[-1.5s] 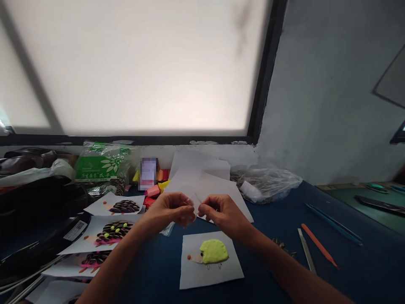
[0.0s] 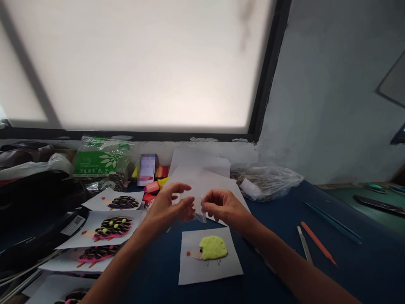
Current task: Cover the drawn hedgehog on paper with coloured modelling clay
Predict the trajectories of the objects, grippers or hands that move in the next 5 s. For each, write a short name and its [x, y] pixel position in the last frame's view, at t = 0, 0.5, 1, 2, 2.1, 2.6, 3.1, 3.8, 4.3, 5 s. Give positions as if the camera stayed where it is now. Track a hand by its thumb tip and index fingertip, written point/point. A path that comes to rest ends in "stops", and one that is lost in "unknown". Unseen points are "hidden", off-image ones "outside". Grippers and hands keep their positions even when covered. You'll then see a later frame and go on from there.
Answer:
small clear plastic clay bag: [200, 213] [200, 205] [199, 206] [199, 201] [200, 204] [203, 203] [199, 205] [197, 208] stops
left hand: [197, 197]/[193, 195] [202, 205]/[196, 216] [201, 203]/[198, 212] [197, 200]/[191, 196] [199, 206]/[196, 195] [201, 206]/[198, 201] [200, 207]/[193, 206] [200, 201]/[195, 204] [201, 211]/[197, 205] [200, 213]/[195, 206]
right hand: [201, 206]/[202, 208] [203, 202]/[207, 202] [200, 202]/[192, 206] [202, 200]/[195, 201] [203, 200]/[195, 201] [203, 204]/[200, 206] [207, 209]/[191, 206] [195, 212]/[192, 212] [198, 210]/[196, 212] [201, 209]/[196, 213]

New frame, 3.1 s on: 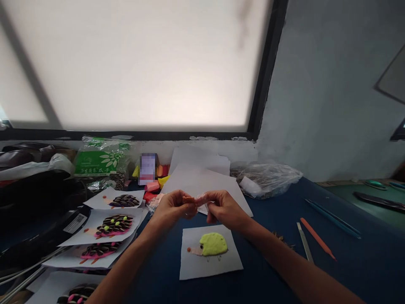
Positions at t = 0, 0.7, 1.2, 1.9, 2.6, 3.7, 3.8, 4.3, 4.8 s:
right hand: [207, 206]/[191, 203] [195, 208]/[192, 209] [198, 207]/[196, 209] [202, 206]/[196, 210] [198, 209]/[197, 210] [198, 203]/[199, 207] [197, 202]/[199, 206] [196, 208]/[196, 210] [193, 210]/[195, 211]

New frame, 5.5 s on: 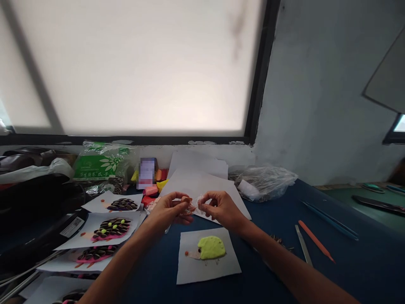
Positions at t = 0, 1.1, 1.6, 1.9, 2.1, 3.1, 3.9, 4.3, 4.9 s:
small clear plastic clay bag: [194, 206] [195, 211] [194, 213] [194, 214] [192, 211] [181, 211] [163, 211] stops
tiny piece of orange-brown clay: hidden hidden hidden hidden hidden [197, 207] [205, 220] stops
left hand: [196, 201]/[190, 199] [196, 209]/[187, 205] [198, 211]/[186, 210] [198, 210]/[187, 207] [197, 211]/[190, 201] [181, 208]/[180, 203] [212, 217]/[210, 234] [205, 215]/[200, 222] [205, 207]/[205, 221]
right hand: [196, 205]/[197, 209] [198, 211]/[191, 211] [196, 212]/[193, 214] [195, 210]/[193, 213] [197, 208]/[194, 210] [196, 205]/[196, 204] [200, 221]/[200, 225] [205, 222]/[198, 221] [212, 206]/[215, 220]

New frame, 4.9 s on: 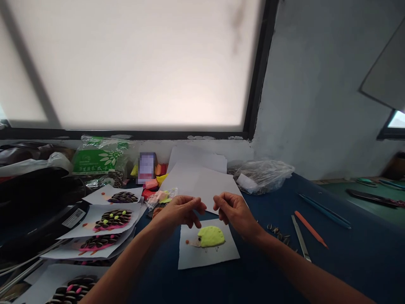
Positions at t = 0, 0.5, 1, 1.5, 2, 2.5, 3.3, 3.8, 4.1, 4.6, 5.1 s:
tiny piece of orange-brown clay: [205, 209] [205, 210] [212, 203] [212, 206] [213, 206] [214, 206] [210, 214] [208, 219] [208, 221] [208, 221] [216, 213]
left hand: [206, 197]/[206, 211] [208, 198]/[206, 210] [213, 195]/[223, 216] [207, 188]/[229, 219] [211, 190]/[230, 222] [213, 198]/[225, 216] [215, 225]/[206, 225] [213, 215]/[207, 235] [211, 214]/[206, 235] [213, 219]/[207, 230] [209, 219]/[204, 225]
right hand: [213, 196]/[216, 210] [233, 204]/[232, 207] [208, 206]/[207, 191] [209, 213]/[206, 194] [208, 215]/[203, 195] [212, 213]/[209, 193] [216, 222]/[217, 229] [208, 222]/[202, 220] [208, 222]/[205, 223] [209, 223]/[204, 224] [217, 215]/[215, 218]

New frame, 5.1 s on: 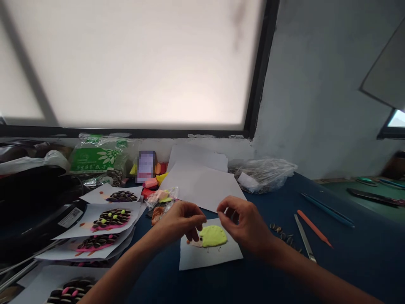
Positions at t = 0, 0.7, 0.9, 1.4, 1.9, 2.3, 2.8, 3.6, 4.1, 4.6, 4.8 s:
tiny piece of orange-brown clay: [218, 211] [227, 240] [226, 242] [226, 242] [224, 237] [226, 244] [227, 234] [227, 236] hidden hidden hidden
left hand: [211, 217]/[206, 224] [199, 206]/[197, 210] [197, 206]/[197, 206] [194, 209]/[193, 211] [196, 208]/[199, 208] [195, 210]/[198, 212] [231, 230]/[226, 239] [229, 229]/[221, 240] [223, 223]/[213, 230] [220, 219]/[211, 226] [220, 216]/[219, 227]
right hand: [219, 214]/[217, 217] [229, 244]/[226, 247] [230, 245]/[225, 248] [229, 246]/[226, 251] [226, 240]/[222, 242] [229, 244]/[227, 248] [225, 233]/[224, 233] [226, 241]/[229, 239] [219, 263]/[227, 274] [225, 296]/[236, 300] [223, 255]/[229, 265]

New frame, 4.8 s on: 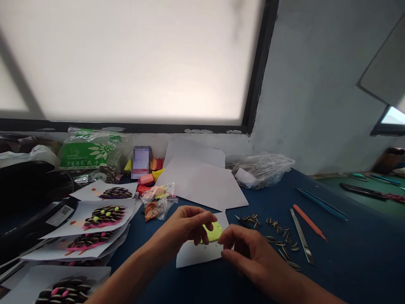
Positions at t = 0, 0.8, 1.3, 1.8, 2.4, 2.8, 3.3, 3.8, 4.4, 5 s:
tiny piece of orange-brown clay: hidden [225, 228] [219, 243] [224, 237] [229, 254] [227, 238] [222, 234] stops
left hand: [217, 212]/[216, 223] [233, 221]/[231, 243] [186, 222]/[192, 222] [189, 220]/[192, 222] [189, 218]/[190, 223] [188, 223]/[188, 228] [185, 227]/[186, 232] [186, 226]/[187, 232] [186, 228]/[186, 233] [186, 228]/[189, 228]
right hand: [220, 251]/[226, 261] [225, 231]/[226, 237] [221, 242]/[223, 249] [228, 237]/[225, 246] [235, 258]/[231, 261] [230, 237]/[228, 243] [225, 234]/[223, 240] [223, 237]/[223, 242] [232, 239]/[218, 237] [234, 242]/[220, 236]

